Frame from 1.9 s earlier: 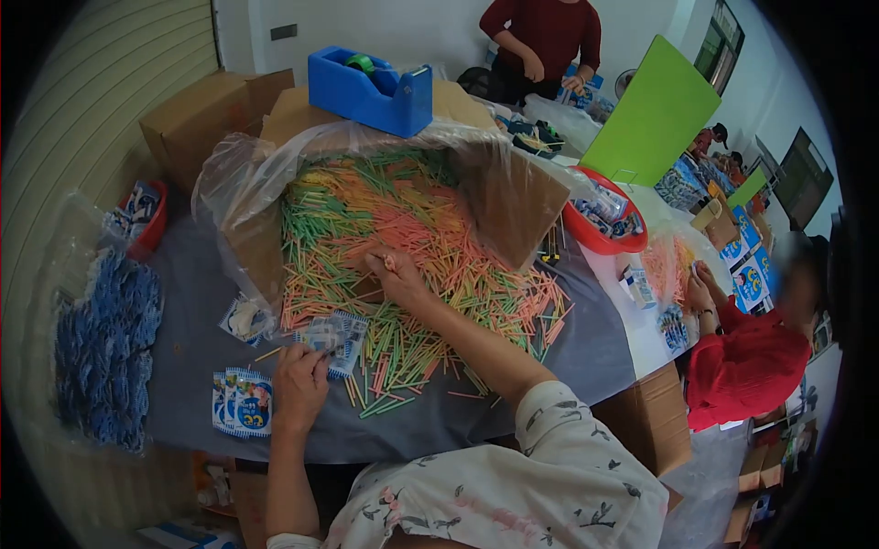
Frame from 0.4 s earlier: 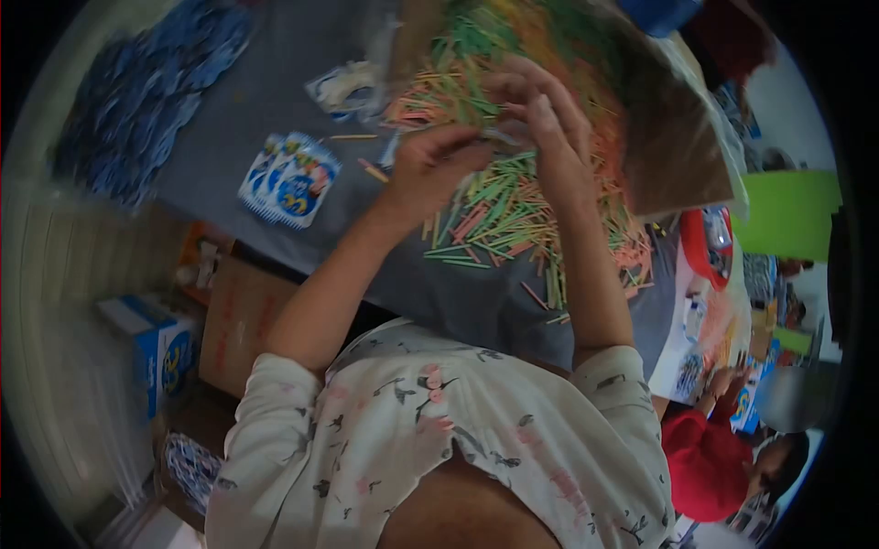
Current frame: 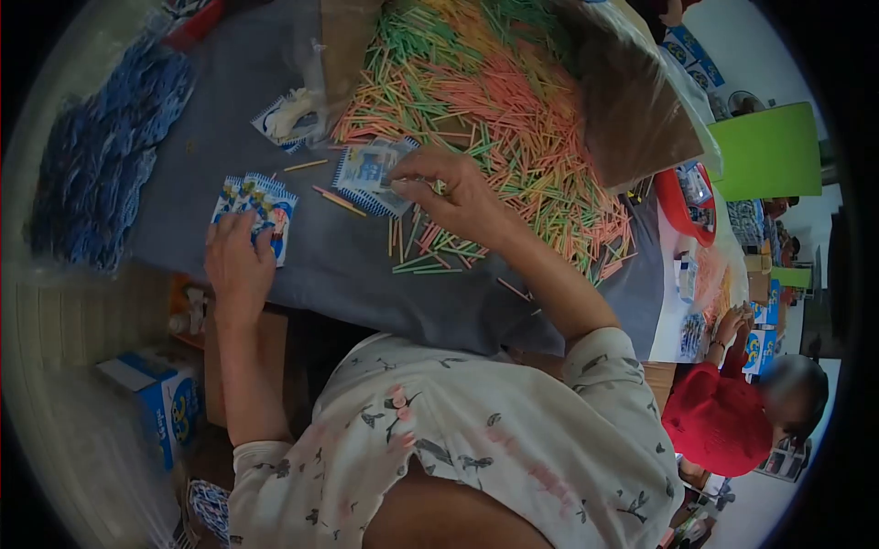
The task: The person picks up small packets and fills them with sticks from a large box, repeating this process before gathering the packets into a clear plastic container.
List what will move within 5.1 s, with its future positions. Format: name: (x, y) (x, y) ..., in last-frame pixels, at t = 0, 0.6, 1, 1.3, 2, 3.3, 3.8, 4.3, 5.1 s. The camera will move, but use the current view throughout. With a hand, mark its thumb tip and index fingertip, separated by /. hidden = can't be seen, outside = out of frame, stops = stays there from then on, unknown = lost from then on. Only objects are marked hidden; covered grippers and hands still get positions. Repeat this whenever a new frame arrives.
blue and white candy packet: (368, 169) (374, 167) (385, 165) (381, 163) (394, 160) (407, 155) (436, 141) (444, 132) (271, 209)
bunch of mostly pink sticks: hidden hidden hidden (469, 83) (525, 87) (541, 136) (439, 112) hidden hidden
left hand: (261, 235)/(255, 214) (404, 190)/(399, 175) (395, 206)/(397, 173) (397, 203)/(401, 176) (394, 185)/(393, 177) (410, 176)/(405, 166) (434, 154)/(430, 142) (438, 139)/(444, 135) (282, 182)/(277, 171)
right hand: (405, 186)/(399, 178) (451, 103)/(458, 77) (462, 91)/(471, 65) (458, 97)/(462, 78) (498, 70)/(508, 107) (522, 112)/(459, 107) (450, 112)/(418, 88) (473, 86)/(458, 63) (516, 118)/(507, 101)

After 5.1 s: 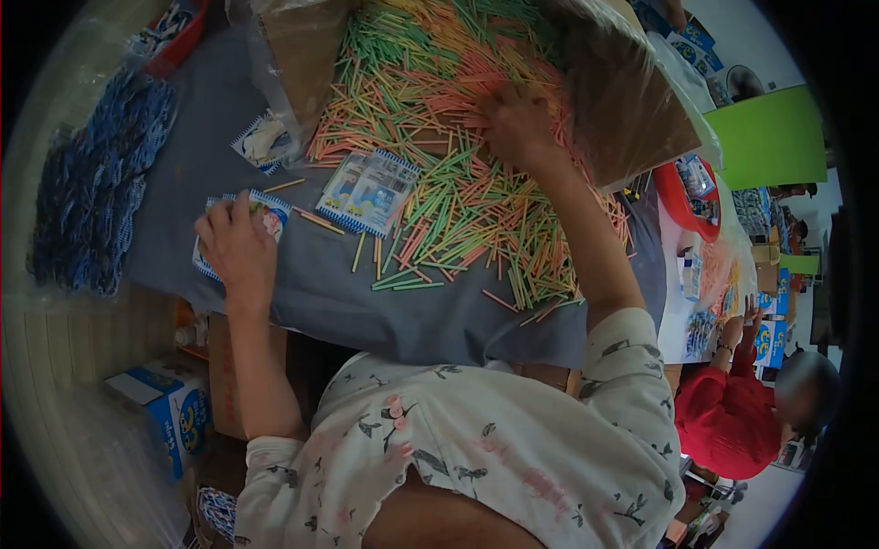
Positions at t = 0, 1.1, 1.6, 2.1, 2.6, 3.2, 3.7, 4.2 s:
blue and white candy packet: (368, 191) (313, 208) (326, 203) (337, 198) (351, 183) stops
bunch of mostly pink sticks: hidden hidden hidden hidden (470, 95) (409, 128) (410, 120) (482, 89)
left hand: (257, 207)/(251, 196) (378, 210)/(369, 201) (395, 238)/(374, 209) (382, 222)/(381, 214) (355, 209)/(353, 209) (345, 210)/(348, 200) (350, 217)/(348, 213) (346, 216)/(346, 203)
right hand: (496, 120)/(487, 102) (536, 66)/(513, 46) (429, 95)/(425, 74) (424, 98)/(415, 113) (447, 88)/(437, 98) (416, 122)/(399, 117) (413, 117)/(404, 98) (463, 81)/(456, 82)

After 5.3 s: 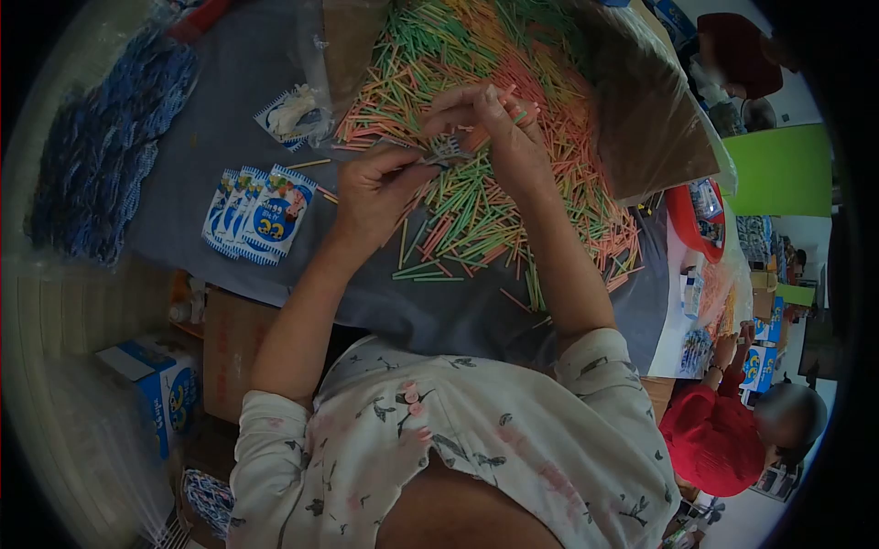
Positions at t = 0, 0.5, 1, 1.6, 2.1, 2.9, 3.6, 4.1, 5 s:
blue and white candy packet: (437, 148) (474, 136) (286, 207) (283, 219) stops
blue and white candy packet: hidden (389, 163) (389, 163) (389, 163) (389, 163) (386, 164) (388, 169) (386, 163) (496, 130)
bunch of green and orange sticks: hidden hidden hidden hidden (497, 75) (541, 81) (470, 91) (541, 80) (568, 105)
left hand: (432, 174)/(426, 159) (451, 157)/(455, 134) (290, 212)/(287, 199) (395, 191)/(389, 181) (398, 182)/(393, 173) (383, 197)/(382, 195) (376, 198)/(377, 188) (377, 188)/(373, 180) (477, 153)/(474, 139)
right hand: (475, 87)/(435, 112) (508, 83)/(458, 63) (502, 120)/(498, 100) (454, 92)/(456, 75) (482, 81)/(497, 67) (505, 71)/(494, 77) (476, 95)/(476, 88) (519, 65)/(507, 67) (575, 75)/(512, 81)

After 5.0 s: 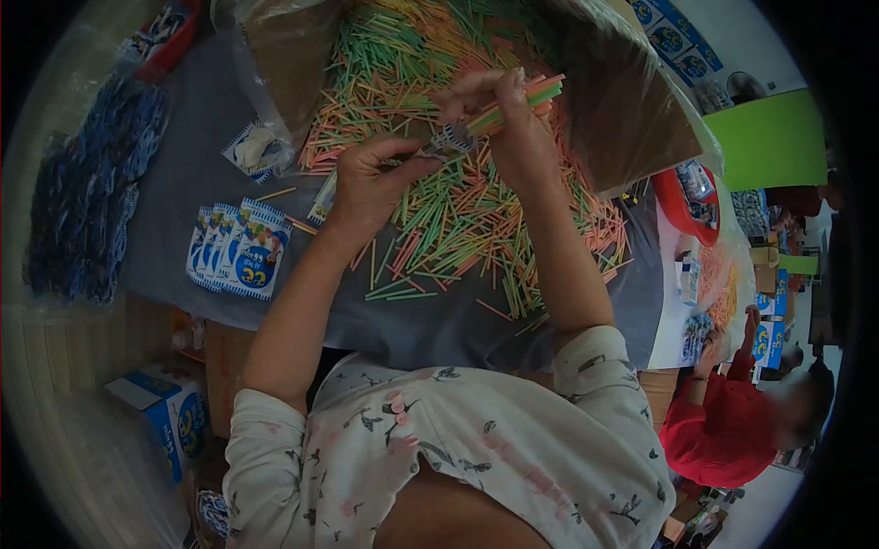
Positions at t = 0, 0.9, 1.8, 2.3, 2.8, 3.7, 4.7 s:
blue and white candy packet: (442, 143) (443, 108) (367, 201) (370, 203) (349, 213) (251, 247) (251, 247)
blue and white candy packet: (324, 200) (324, 200) (324, 200) (324, 200) (324, 200) (324, 200) (361, 189)
bunch of green and orange sticks: (514, 104) (469, 89) hidden hidden hidden hidden hidden
left hand: (431, 166)/(427, 152) (438, 139)/(441, 125) (356, 191)/(368, 194) (355, 207)/(358, 199) (344, 239)/(342, 222) (360, 210)/(350, 189) (360, 218)/(359, 209)
right hand: (515, 71)/(452, 88) (516, 47)/(461, 39) (392, 193)/(357, 168) (396, 174)/(380, 150) (375, 220)/(366, 206) (470, 115)/(477, 104) (475, 79)/(478, 101)

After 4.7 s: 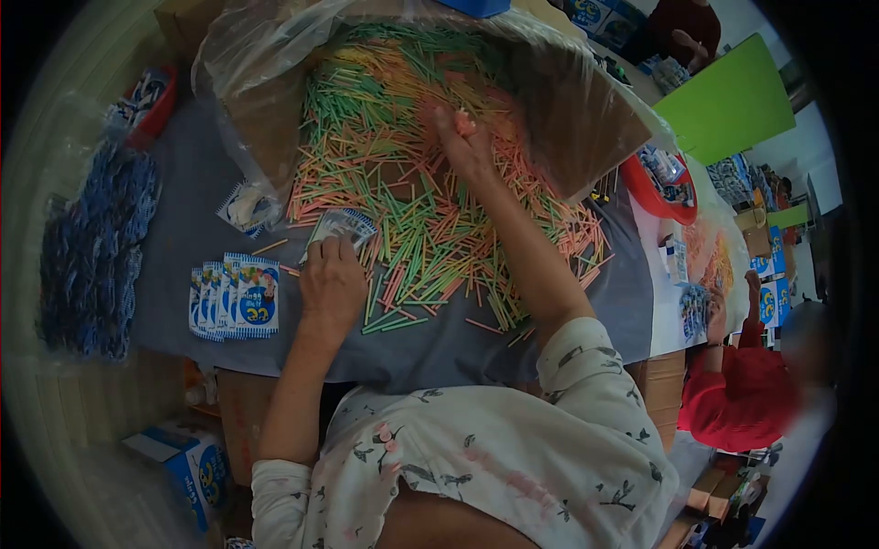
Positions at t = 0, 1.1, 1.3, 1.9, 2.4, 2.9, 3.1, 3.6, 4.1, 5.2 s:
blue and white candy packet: (343, 233) (340, 235) (340, 238) (341, 238) (341, 240) (334, 228) (333, 229) (329, 291) (264, 288) (261, 299)
blue and white candy packet: hidden hidden hidden hidden hidden (346, 261) (346, 261) (346, 261) (346, 261) (336, 234)
bunch of mostly pink sticks: (464, 122) (423, 154) (451, 123) (477, 117) (438, 151) (365, 194) (361, 202) hidden hidden hidden
left hand: (347, 259)/(345, 251) (340, 249)/(335, 254) (331, 251)/(329, 257) (342, 263)/(338, 258) (335, 259)/(335, 250) (338, 246)/(333, 231) (343, 253)/(340, 236) (335, 290)/(337, 267) (268, 303)/(258, 274) (338, 258)/(334, 257)
right hand: (431, 117)/(438, 136) (419, 157)/(417, 146) (436, 128)/(433, 128) (455, 112)/(444, 110) (413, 146)/(420, 157) (339, 180)/(314, 205) (322, 211)/(311, 226) (306, 284)/(289, 271) (385, 153)/(372, 134) (420, 115)/(421, 126)

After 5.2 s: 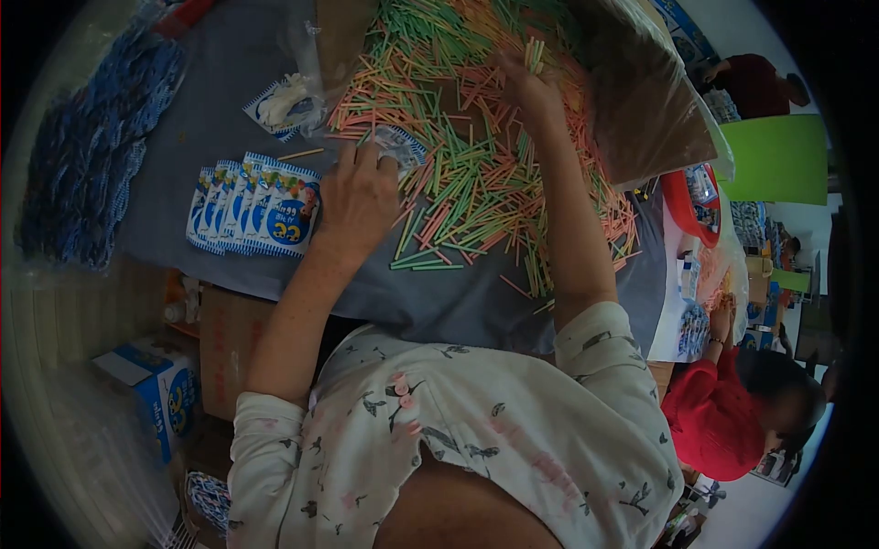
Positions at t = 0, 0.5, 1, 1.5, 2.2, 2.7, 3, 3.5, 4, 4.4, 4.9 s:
blue and white candy packet: (391, 152) (390, 154) (391, 155) (388, 157) (408, 150) (424, 153) (411, 205) (394, 235) (295, 204) (290, 220) (290, 220)
bunch of yellow and green sticks: (534, 58) (473, 83) (547, 84) (492, 105) (499, 124) (459, 130) hidden hidden hidden hidden hidden
left hand: (382, 180)/(379, 179) (380, 188)/(379, 188) (378, 187)/(376, 184) (375, 189)/(379, 185) (407, 181)/(403, 166) (414, 181)/(417, 155) (424, 224)/(420, 180) (401, 243)/(400, 208) (290, 208)/(293, 172) (404, 181)/(400, 172) (401, 183)/(398, 176)
right hand: (505, 57)/(502, 68) (474, 106)/(466, 91) (522, 74)/(521, 80) (467, 89)/(459, 107) (514, 88)/(421, 116) (464, 122)/(423, 95) (420, 150)/(378, 158) (411, 254)/(382, 166) (538, 128)/(509, 100) (517, 120)/(497, 98) (489, 97)/(493, 78)

